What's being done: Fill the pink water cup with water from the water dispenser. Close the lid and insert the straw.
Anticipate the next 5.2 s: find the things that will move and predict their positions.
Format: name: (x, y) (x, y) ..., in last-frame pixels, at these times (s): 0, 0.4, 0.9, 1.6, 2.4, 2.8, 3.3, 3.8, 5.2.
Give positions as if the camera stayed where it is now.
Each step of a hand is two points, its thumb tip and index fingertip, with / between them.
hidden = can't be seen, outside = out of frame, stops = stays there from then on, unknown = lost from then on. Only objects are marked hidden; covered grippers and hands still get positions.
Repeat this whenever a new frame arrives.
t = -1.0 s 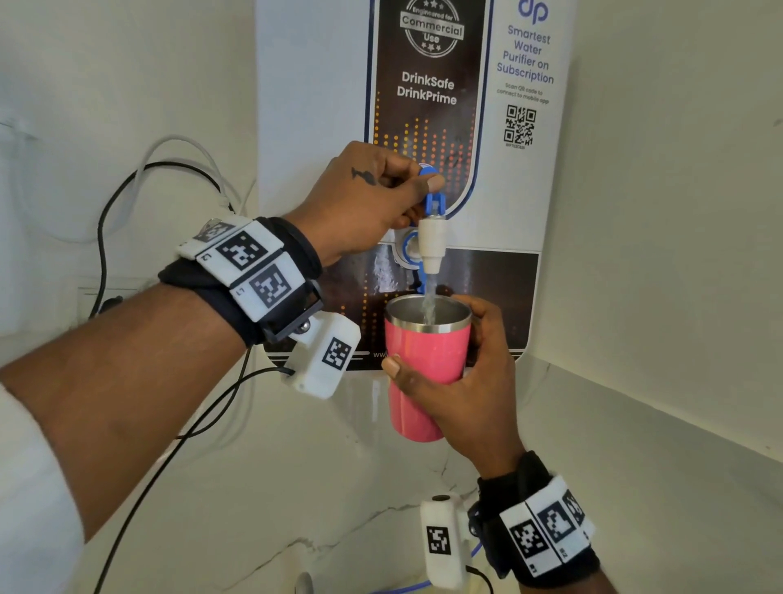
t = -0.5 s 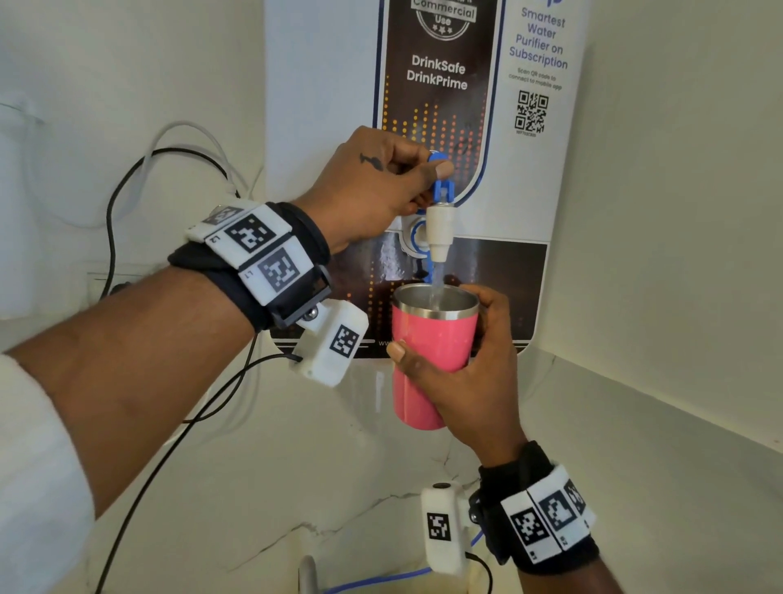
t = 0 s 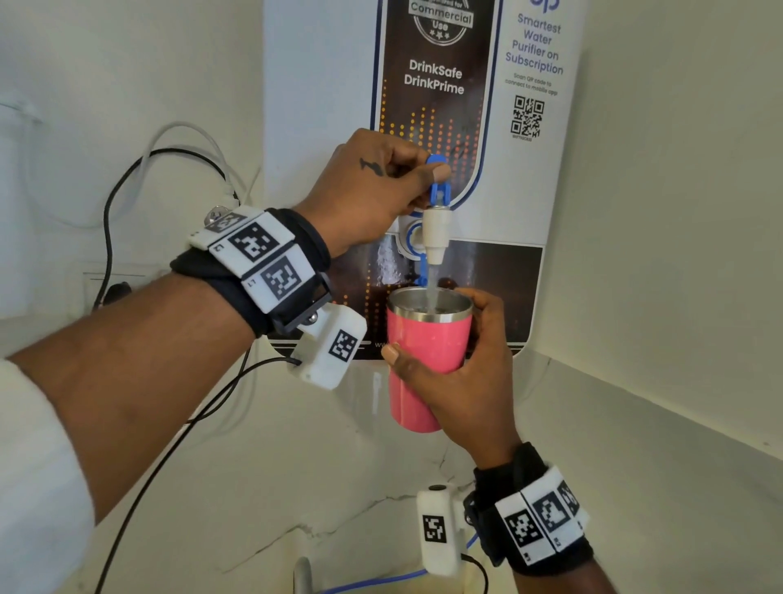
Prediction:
pink steel tumbler: (428, 358) (428, 360) (407, 416) outside outside outside outside outside outside
left hand: (439, 166)/(440, 183) (444, 161)/(436, 182) (435, 272)/(416, 256) outside/(289, 564) outside outside outside outside outside
right hand: (389, 354)/(453, 295) (389, 359)/(452, 294) (363, 420)/(430, 350) outside/(316, 541) outside outside outside outside outside

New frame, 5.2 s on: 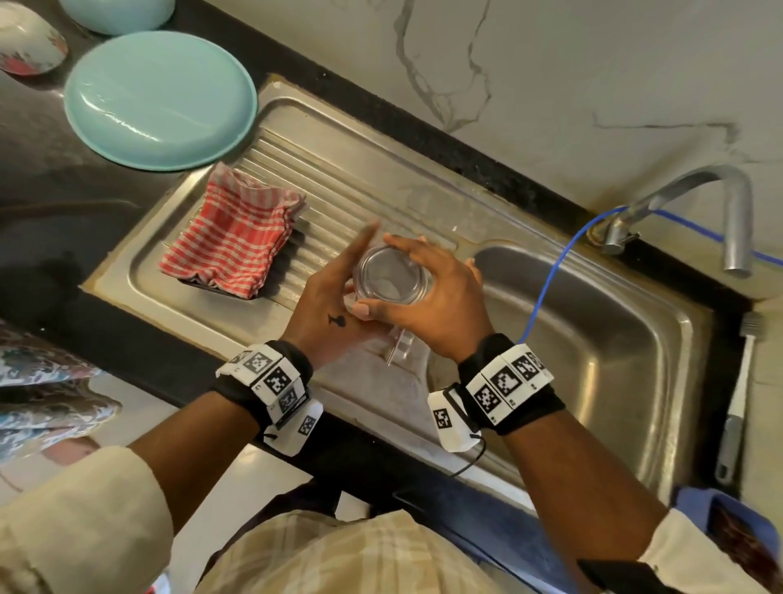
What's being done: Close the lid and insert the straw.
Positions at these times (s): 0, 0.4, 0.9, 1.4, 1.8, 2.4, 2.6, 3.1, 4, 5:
pink steel tumbler: (389, 284) (390, 284) (381, 281) (383, 279) (382, 282) (383, 281) (381, 282) (377, 289) (394, 300) (500, 151)
clear plastic lid: (391, 276) (392, 277) (383, 272) (386, 274) (384, 278) (384, 275) (382, 276) (380, 279) (397, 288) (517, 127)
bent metal straw: (399, 337) (399, 337) (399, 337) (413, 316) (477, 249) (444, 196) (409, 210) (371, 256) (376, 280) (514, 91)
left hand: (393, 323)/(371, 228) (395, 327)/(379, 240) (379, 321)/(388, 230) (395, 313)/(382, 243) (401, 323)/(394, 240) (395, 317)/(379, 234) (397, 317)/(377, 234) (386, 322)/(384, 242) (391, 333)/(372, 273) (379, 342)/(392, 286)
right hand: (357, 301)/(388, 240) (350, 305)/(389, 237) (446, 304)/(452, 312) (404, 308)/(426, 317) (462, 256)/(462, 271) (419, 209)/(416, 209) (399, 214)/(398, 214) (366, 268)/(373, 248) (366, 332)/(414, 253) (479, 150)/(527, 122)

